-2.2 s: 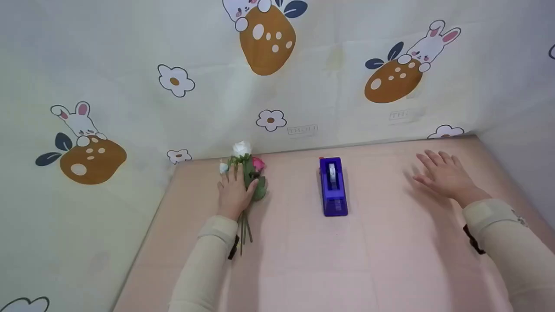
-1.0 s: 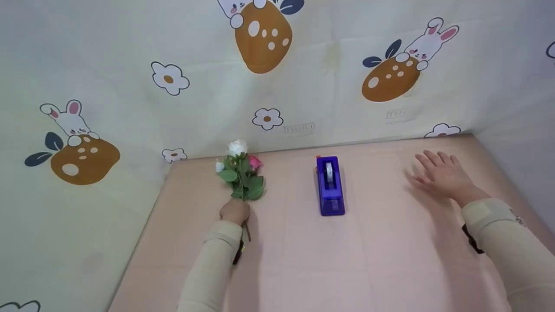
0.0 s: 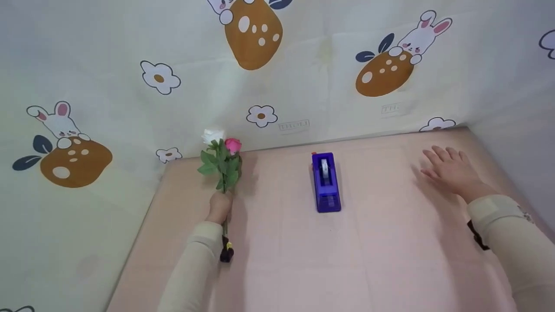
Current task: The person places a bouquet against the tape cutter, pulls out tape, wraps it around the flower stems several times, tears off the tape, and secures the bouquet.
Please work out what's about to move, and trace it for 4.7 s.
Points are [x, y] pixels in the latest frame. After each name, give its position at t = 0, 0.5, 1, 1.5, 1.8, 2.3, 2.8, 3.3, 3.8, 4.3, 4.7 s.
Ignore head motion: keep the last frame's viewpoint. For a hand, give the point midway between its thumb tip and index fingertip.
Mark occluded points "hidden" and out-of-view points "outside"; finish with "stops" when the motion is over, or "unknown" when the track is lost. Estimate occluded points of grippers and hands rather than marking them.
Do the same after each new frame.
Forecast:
bouquet of artificial roses: [236, 168] [239, 155] [270, 144] [281, 143] [283, 145] [272, 150] [275, 180] [272, 214] [289, 234] stops
right hand: [420, 163] [396, 156] [333, 173] [303, 197] [303, 200] [305, 191] [323, 206] [329, 229] [329, 230] [330, 229] [333, 228]

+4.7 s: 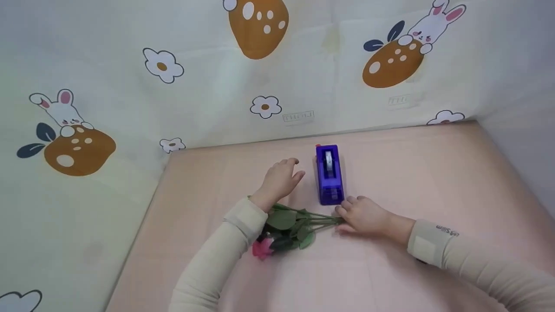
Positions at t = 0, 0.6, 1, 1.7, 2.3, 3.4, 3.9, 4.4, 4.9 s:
left hand: [296, 169] [295, 155] [312, 162] [320, 172] [320, 172] [320, 190] stops
right hand: [336, 220] [355, 164] [336, 197] [332, 199] [328, 202] [331, 199] [329, 201] [330, 213] [336, 236]

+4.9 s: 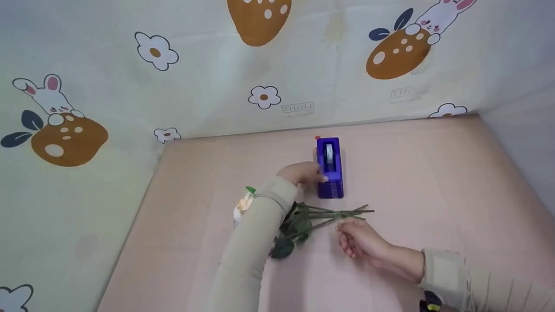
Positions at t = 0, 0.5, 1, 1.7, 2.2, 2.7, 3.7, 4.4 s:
right hand: [334, 231] [336, 237] [331, 234] [332, 233] [332, 237] [348, 238] [338, 217] [339, 215]

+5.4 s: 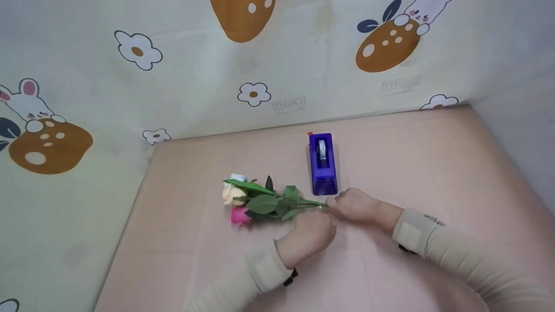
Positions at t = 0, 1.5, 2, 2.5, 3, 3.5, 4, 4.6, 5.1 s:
bouquet of artificial roses: [276, 203] [272, 182] [270, 181] [268, 186] [268, 186] [269, 187] [268, 184] [264, 182] [262, 175]
left hand: [321, 232] [310, 206] [308, 202] [308, 208] [305, 205] [306, 203] [305, 202] [302, 202] [301, 198]
right hand: [331, 208] [324, 207] [321, 211] [321, 212] [319, 215] [318, 219] [318, 220] [311, 212] [313, 212]

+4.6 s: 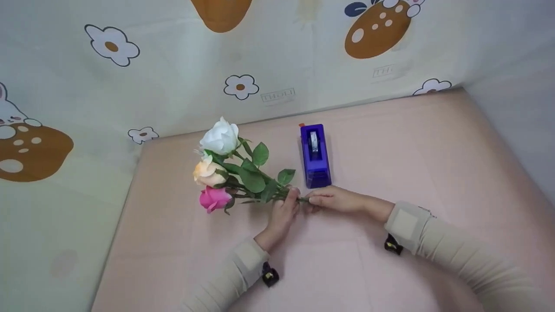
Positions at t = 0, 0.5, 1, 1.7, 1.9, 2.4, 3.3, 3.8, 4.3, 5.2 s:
bouquet of artificial roses: [255, 179] [253, 171] [251, 166] [250, 172] [250, 173] [251, 180] [257, 176] [261, 163] [264, 164] [268, 173]
left hand: [295, 197] [293, 193] [291, 192] [294, 189] [293, 190] [295, 191] [308, 186] [308, 184] [307, 184] [310, 191]
right hand: [305, 206] [306, 206] [305, 209] [304, 208] [305, 207] [307, 203] [317, 198] [313, 197] [314, 198] [312, 190]

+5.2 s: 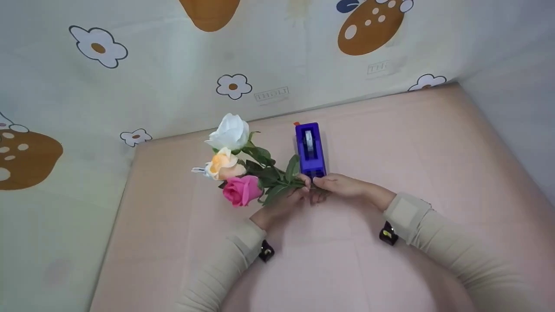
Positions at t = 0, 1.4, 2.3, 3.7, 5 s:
bouquet of artificial roses: [263, 173] [256, 179] [254, 185] [244, 181] [246, 183]
left hand: [306, 191] [305, 185] [318, 204] [301, 172] [306, 172]

